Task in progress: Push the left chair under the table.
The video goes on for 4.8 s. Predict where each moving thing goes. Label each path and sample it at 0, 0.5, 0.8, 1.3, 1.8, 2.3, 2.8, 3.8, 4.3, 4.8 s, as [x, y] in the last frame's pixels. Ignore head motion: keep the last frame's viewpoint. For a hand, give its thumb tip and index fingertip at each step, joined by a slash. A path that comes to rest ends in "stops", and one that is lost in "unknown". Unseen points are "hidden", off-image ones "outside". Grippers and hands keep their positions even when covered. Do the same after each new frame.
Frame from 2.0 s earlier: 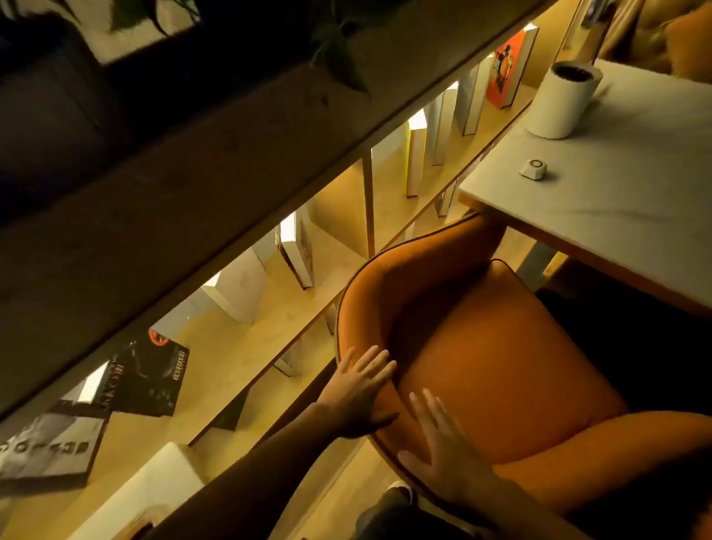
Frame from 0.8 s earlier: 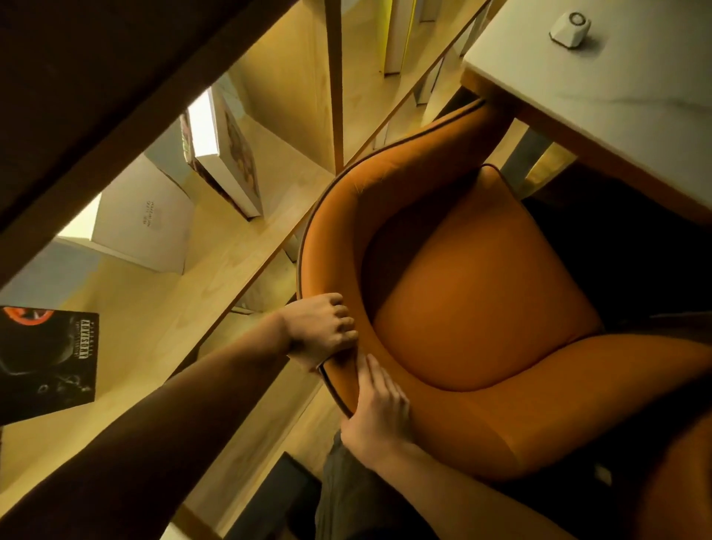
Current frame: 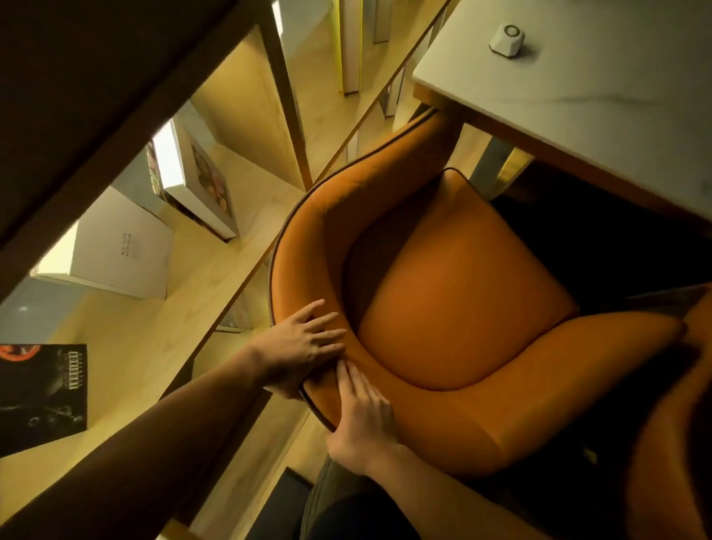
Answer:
orange leather armchair: [439, 303] [455, 298] [451, 302] [433, 327] [427, 336] [429, 319] [424, 322] [432, 335] [438, 322] [452, 320]
left hand: [311, 391]/[349, 342] [306, 383]/[348, 347] [311, 382]/[344, 352] [309, 392]/[330, 369] [310, 399]/[318, 383] [298, 393]/[337, 366] [303, 334]/[314, 331] [302, 388]/[312, 382] [325, 385]/[332, 369] [340, 391]/[346, 377]
right hand: [326, 426]/[338, 351] [322, 423]/[339, 352] [318, 422]/[338, 352] [325, 428]/[336, 360] [324, 443]/[330, 376] [332, 441]/[338, 367] [333, 441]/[328, 368] [372, 475]/[341, 416] [410, 466]/[373, 411] [432, 467]/[392, 408]

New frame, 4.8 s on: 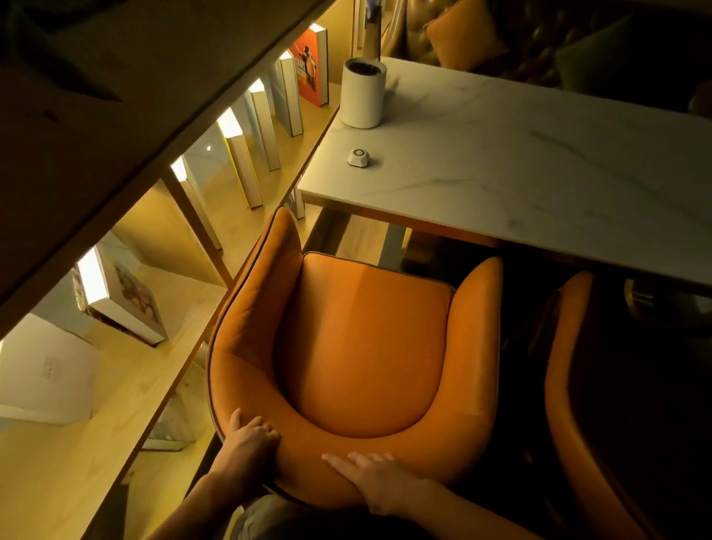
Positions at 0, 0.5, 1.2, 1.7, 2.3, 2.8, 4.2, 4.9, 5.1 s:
orange leather armchair: [358, 356] [354, 357] [352, 353] [355, 350] [360, 329] [364, 313] [374, 297] [370, 303] [369, 304]
left hand: [276, 453]/[282, 440] [277, 459]/[278, 435] [300, 490]/[313, 453] [305, 472]/[318, 454] [312, 434]/[324, 419] [319, 414]/[328, 400] [339, 394]/[346, 380] [335, 405]/[349, 360] [336, 401]/[351, 359]
right hand: [371, 497]/[323, 450] [353, 523]/[325, 444] [357, 506]/[347, 467] [354, 505]/[353, 487] [348, 462]/[348, 431] [356, 439]/[347, 407] [375, 406]/[362, 367] [376, 409]/[376, 364] [380, 406]/[376, 364]

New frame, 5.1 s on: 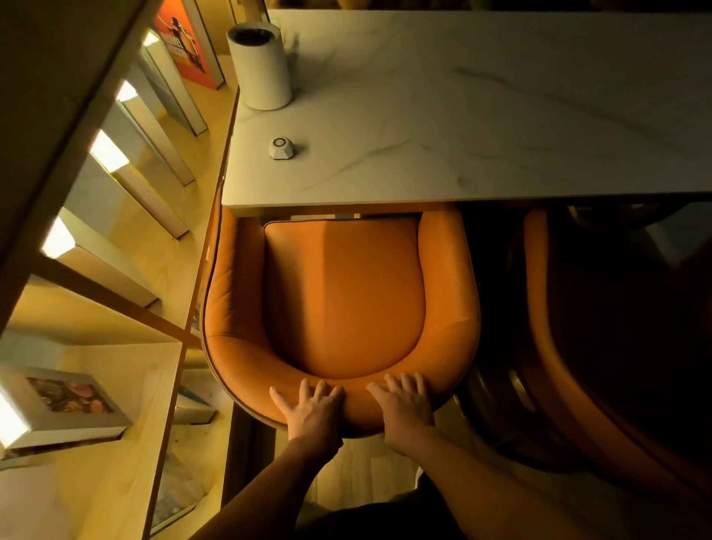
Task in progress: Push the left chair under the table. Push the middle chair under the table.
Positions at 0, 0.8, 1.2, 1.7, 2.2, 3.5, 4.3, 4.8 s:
orange leather armchair: [343, 310] [359, 285] stops
orange leather armchair: [629, 340] [629, 340] [629, 340] [629, 340] [629, 340] [623, 359] [606, 366] [606, 370]
left hand: [341, 434]/[343, 384] [370, 440]/[353, 389] [443, 421]/[439, 406] [528, 423]/[515, 374] [536, 386]/[524, 350] [562, 388]/[574, 374] [546, 428]/[548, 403] [513, 388]/[534, 366]
right hand: [386, 422]/[369, 380] [391, 430]/[389, 384] [455, 435]/[451, 393] [595, 449]/[598, 412] [638, 460]/[671, 433] [617, 448]/[634, 429] [617, 485]/[630, 451] [619, 494]/[631, 456]

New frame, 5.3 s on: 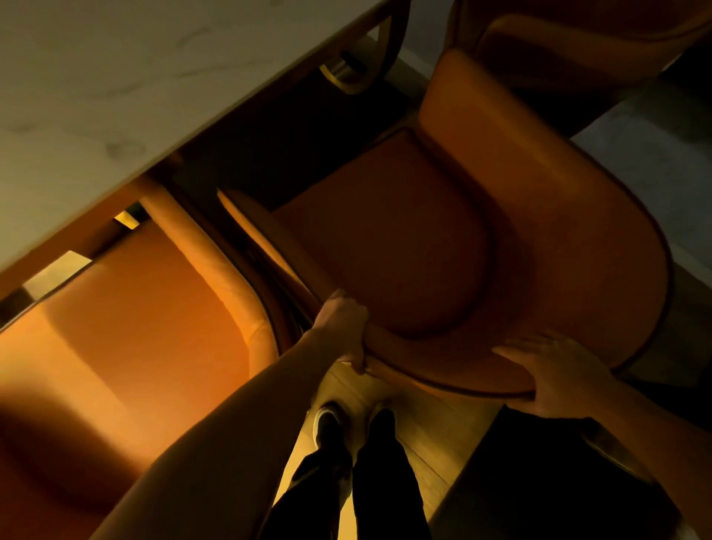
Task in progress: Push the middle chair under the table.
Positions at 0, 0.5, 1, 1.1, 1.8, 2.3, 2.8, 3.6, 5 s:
orange leather armchair: [434, 245] [439, 237] [437, 238] [435, 236] [442, 229] [483, 227] [494, 220] [456, 176] [472, 178]
left hand: [367, 375]/[364, 330] [371, 374]/[366, 331] [370, 370]/[371, 324] [368, 373]/[372, 325] [369, 364]/[376, 307] [485, 410]/[458, 350] [548, 403]/[534, 335] [534, 322]/[506, 275] [585, 318]/[536, 277]
right hand: [500, 402]/[489, 341] [512, 398]/[493, 340] [505, 404]/[492, 345] [507, 407]/[493, 346] [515, 406]/[497, 343] [527, 409]/[498, 353] [620, 396]/[577, 336] [573, 302]/[531, 257] [600, 267]/[542, 246]

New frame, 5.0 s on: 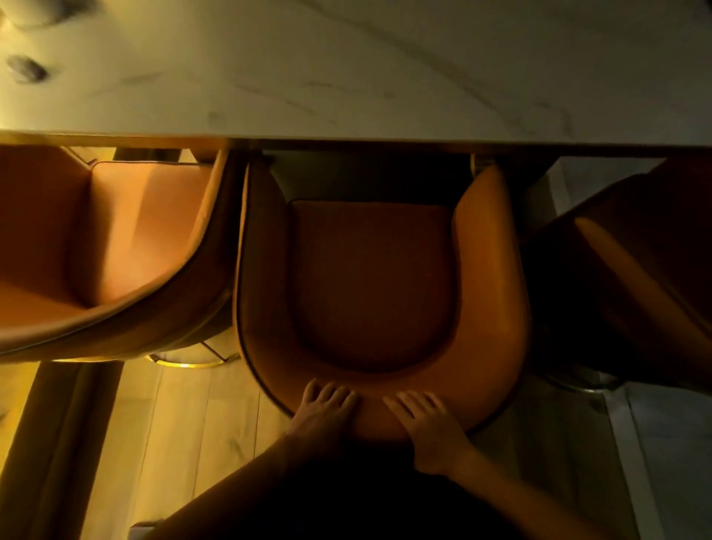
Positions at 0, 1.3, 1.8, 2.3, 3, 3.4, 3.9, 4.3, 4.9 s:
orange leather armchair: [378, 298] [391, 304] [384, 299] [380, 289] [371, 273] [376, 274] [378, 269] [379, 258] [383, 230]
left hand: [342, 467]/[350, 405] [368, 430]/[371, 405] [368, 433]/[372, 409] [355, 425]/[365, 409] [345, 402]/[357, 380] [386, 406]/[360, 369] [375, 376]/[365, 375] [380, 365]/[371, 367] [382, 325]/[375, 329]
right hand: [405, 453]/[385, 394] [436, 445]/[404, 394] [434, 441]/[404, 394] [432, 445]/[396, 389] [411, 422]/[386, 366] [394, 415]/[395, 370] [399, 378]/[402, 374] [406, 368]/[408, 365] [410, 325]/[412, 327]

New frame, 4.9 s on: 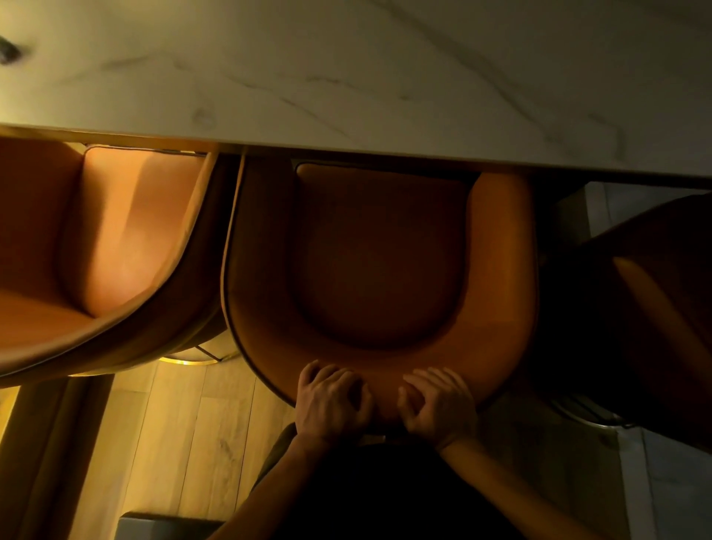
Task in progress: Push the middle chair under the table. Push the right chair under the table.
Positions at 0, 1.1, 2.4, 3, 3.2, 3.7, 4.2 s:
orange leather armchair: [380, 273] [383, 268] [393, 265] [385, 271] [381, 271] [389, 258] [389, 258]
left hand: [369, 387]/[361, 388] [373, 366]/[366, 377] [373, 359]/[362, 361] [373, 360]/[362, 369] [374, 361]/[363, 368] [416, 330]/[408, 351] outside/[689, 348]
right hand: [402, 389]/[405, 385] [406, 371]/[409, 369] [406, 371]/[409, 369] [405, 370]/[407, 364] [407, 369]/[405, 362] [454, 377]/[453, 378] [693, 413]/[699, 416]

